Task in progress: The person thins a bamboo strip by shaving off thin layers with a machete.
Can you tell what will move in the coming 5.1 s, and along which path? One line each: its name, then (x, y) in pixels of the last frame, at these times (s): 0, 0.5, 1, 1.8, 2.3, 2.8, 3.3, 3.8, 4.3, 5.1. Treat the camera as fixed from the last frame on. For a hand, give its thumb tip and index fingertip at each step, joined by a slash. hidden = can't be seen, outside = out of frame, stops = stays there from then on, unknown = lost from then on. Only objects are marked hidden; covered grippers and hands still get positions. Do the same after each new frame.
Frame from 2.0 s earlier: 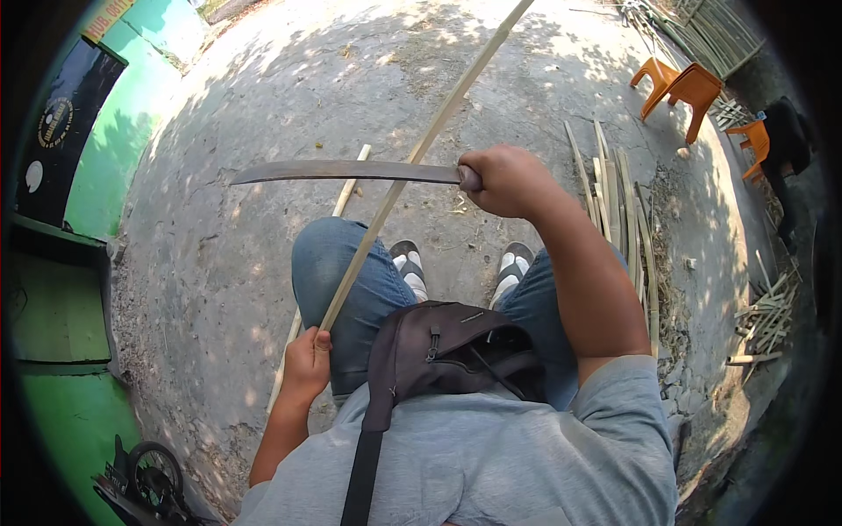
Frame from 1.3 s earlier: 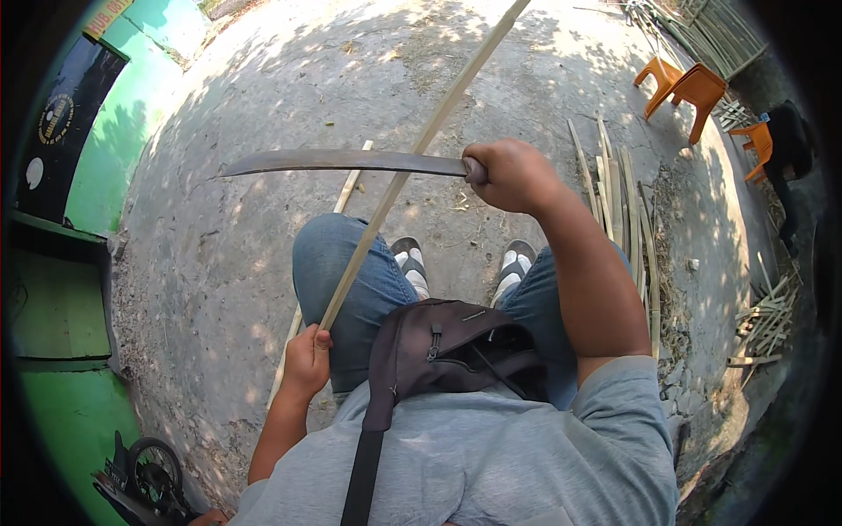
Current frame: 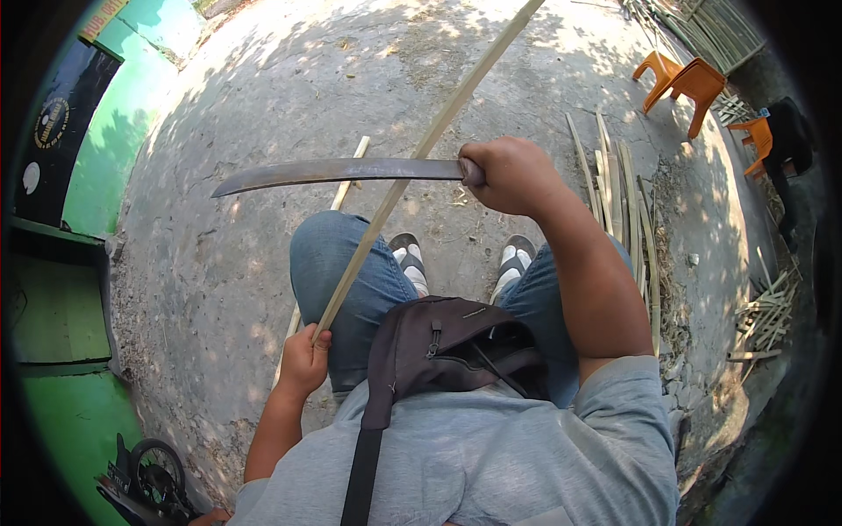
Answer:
machete: (353, 168) (373, 160) (365, 177) (381, 143) (376, 147) (389, 128) (373, 164) (376, 151) (363, 170) (357, 153)
right hand: (475, 171)/(476, 169) (496, 179)/(488, 176) (488, 188)/(477, 183) (501, 174)/(492, 170) (501, 168)/(489, 165) (508, 161)/(501, 155) (491, 171)/(487, 167) (498, 173)/(489, 170) (475, 174)/(469, 174) (468, 165)/(470, 159)

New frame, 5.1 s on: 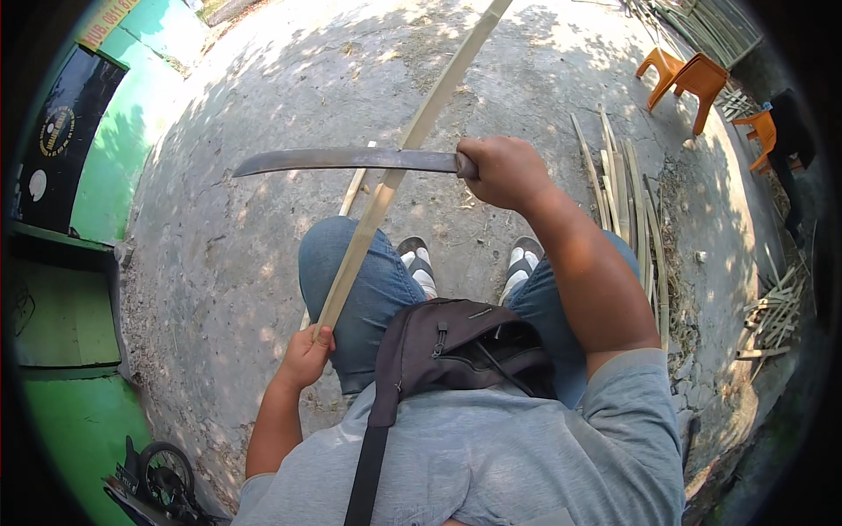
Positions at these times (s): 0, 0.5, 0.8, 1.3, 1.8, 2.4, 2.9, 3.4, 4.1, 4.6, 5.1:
machete: (360, 158) (352, 170) (374, 144) (381, 114) (381, 118) (374, 163) (386, 167) (409, 128) (393, 136) (417, 124) (403, 140)
pale bamboo strip: (397, 168) (398, 168) (406, 164) (395, 160) (401, 158) (410, 162) (419, 169) (421, 170) (418, 170) (426, 171) (424, 175)
right hand: (471, 166)/(472, 160) (466, 174)/(466, 168) (488, 159)/(485, 159) (488, 149)/(489, 148) (494, 153)/(487, 151) (496, 171)/(486, 168) (504, 177)/(500, 172) (516, 167)/(509, 163) (510, 164)/(500, 162) (528, 164)/(513, 159) (524, 169)/(507, 162)

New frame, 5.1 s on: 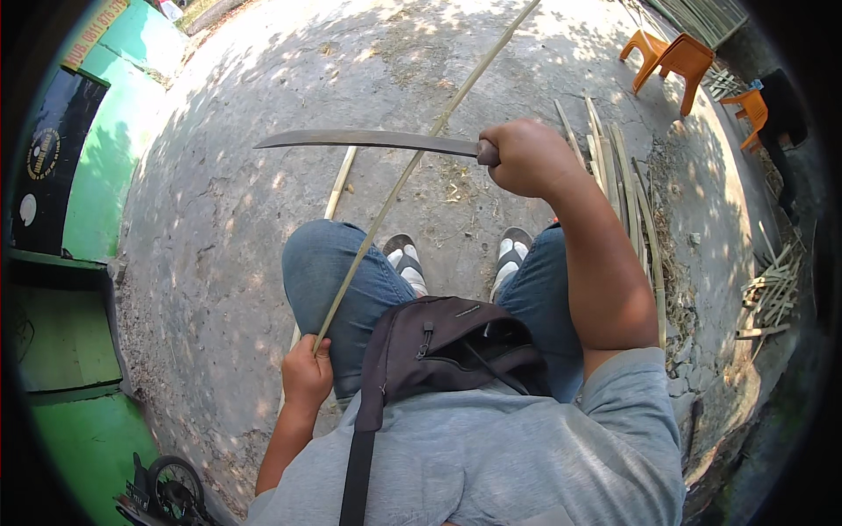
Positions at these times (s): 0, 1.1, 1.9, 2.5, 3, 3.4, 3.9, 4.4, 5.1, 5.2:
machete: (382, 139) (379, 118) (381, 110) (386, 101) (364, 118) (372, 115) (380, 123) (357, 149) (353, 140) (341, 172)
pale bamboo strip: (407, 174) (404, 168) (402, 165) (404, 165) (399, 163) (403, 161) (407, 157) (409, 161) (394, 160) (396, 160)
right hand: (508, 163)/(491, 156) (499, 150)/(487, 148) (490, 137)/(488, 135) (504, 140)/(494, 135) (492, 140)/(483, 136) (492, 141)/(490, 138) (502, 139)/(497, 138) (478, 158)/(478, 156) (471, 161)/(465, 159) (462, 169)/(457, 168)

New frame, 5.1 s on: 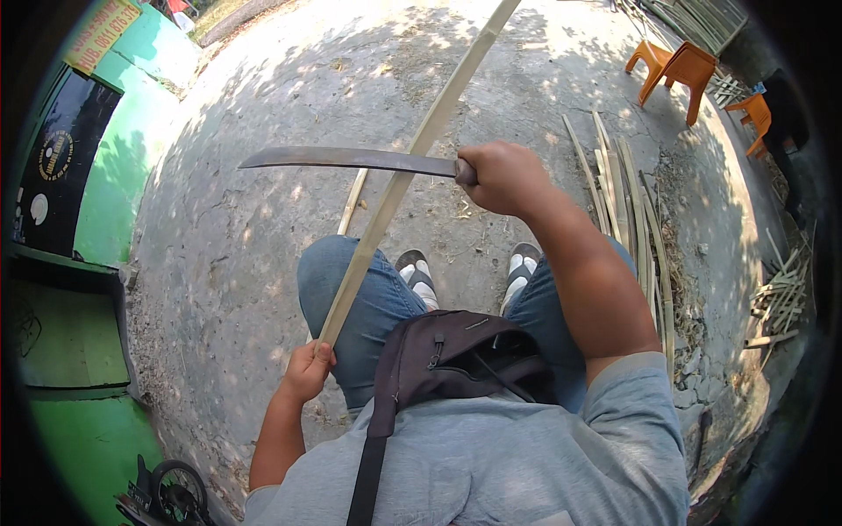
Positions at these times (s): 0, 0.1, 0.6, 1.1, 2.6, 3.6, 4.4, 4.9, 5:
machete: (363, 158) (352, 188) (343, 202) (341, 228) (343, 186) (410, 70) (354, 167) (357, 161) (390, 99)
pale bamboo strip: (403, 176) (404, 177) (394, 176) (397, 173) (371, 189) (398, 160) (403, 155) (388, 153) (385, 154)
left hand: (327, 340)/(332, 361) (326, 341)/(331, 362) (325, 342)/(331, 362) (326, 341)/(332, 361) (338, 314)/(347, 333) (332, 337)/(338, 353) (326, 342)/(328, 354) stops
right hand: (477, 177)/(472, 175) (469, 185)/(464, 184) (460, 187)/(457, 186) (450, 197)/(453, 194) (451, 186)/(455, 184) (502, 128)/(505, 128) (481, 155)/(486, 152) (485, 154)/(492, 150) (499, 141)/(507, 138)

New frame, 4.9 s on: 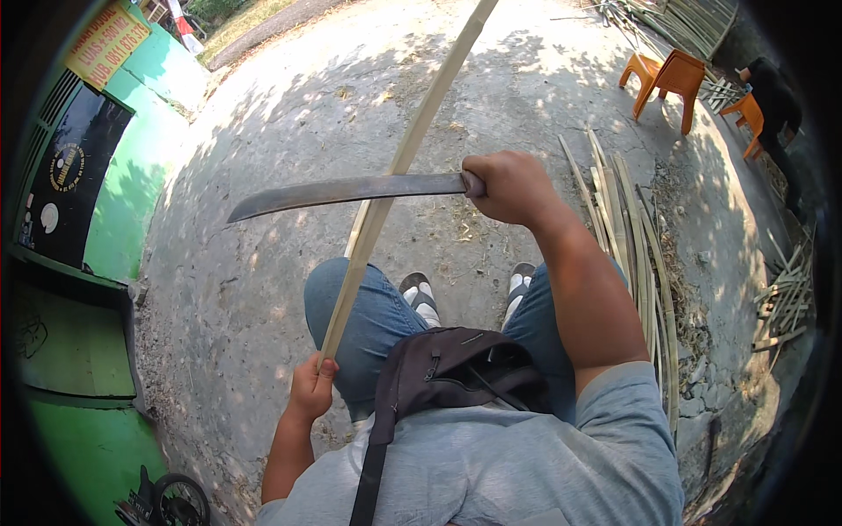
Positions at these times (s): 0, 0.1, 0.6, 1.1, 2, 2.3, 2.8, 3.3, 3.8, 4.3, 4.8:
machete: (360, 188) (389, 130) (505, 62) (544, 53) (656, 117) (644, 256) (638, 316) (639, 320) (644, 318) (659, 311) (628, 295)
pale bamboo strip: (392, 180) (389, 181) (268, 189) (300, 274) (346, 243) stops
left hand: (331, 357)/(337, 371) (330, 356)/(333, 369) (268, 334)/(279, 347) (294, 404)/(293, 413) (330, 411)/(323, 412) (323, 408)/(323, 415) (316, 390)/(316, 389) (319, 407)/(319, 405) (314, 416)/(315, 412) stops
right hand: (477, 178)/(484, 175) (491, 166)/(498, 163) (521, 135)/(533, 137) (532, 123)/(541, 134) (633, 165)/(638, 178) (634, 296)/(641, 300) (622, 354)/(628, 360) (628, 355)/(636, 357) (637, 354)/(639, 356) (642, 352)/(644, 356) (619, 337)/(626, 337)

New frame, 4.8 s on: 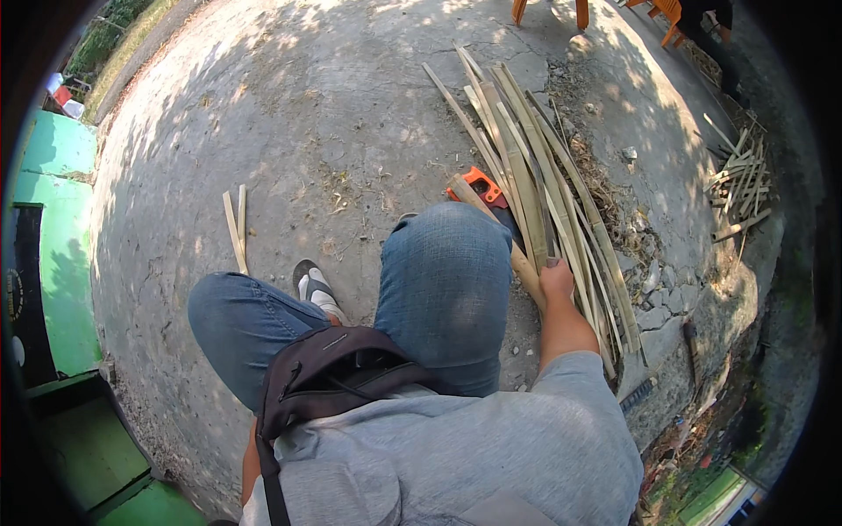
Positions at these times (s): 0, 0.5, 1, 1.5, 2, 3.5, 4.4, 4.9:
machete: (546, 217) (548, 219) (579, 150) (603, 96) hidden (105, 169) (169, 239) (165, 231)
wide green bamboo strip: (528, 197) (526, 204) (552, 180) (531, 144) outside (143, 210) (184, 203) (184, 204)
left hand: (279, 430)/(279, 420) (276, 418)/(276, 409) (280, 406)/(282, 404) (209, 357)/(211, 352) (253, 118)/(260, 106) (194, 347)/(197, 338) (212, 313)/(218, 315) (213, 312)/(217, 313)
right hand: (547, 265)/(556, 263) (549, 267)/(558, 262) (582, 204)/(590, 200) (588, 183)/(598, 183) (424, 13)/(446, 6) (204, 194)/(225, 175) (251, 210)/(254, 204) (251, 202)/(254, 197)

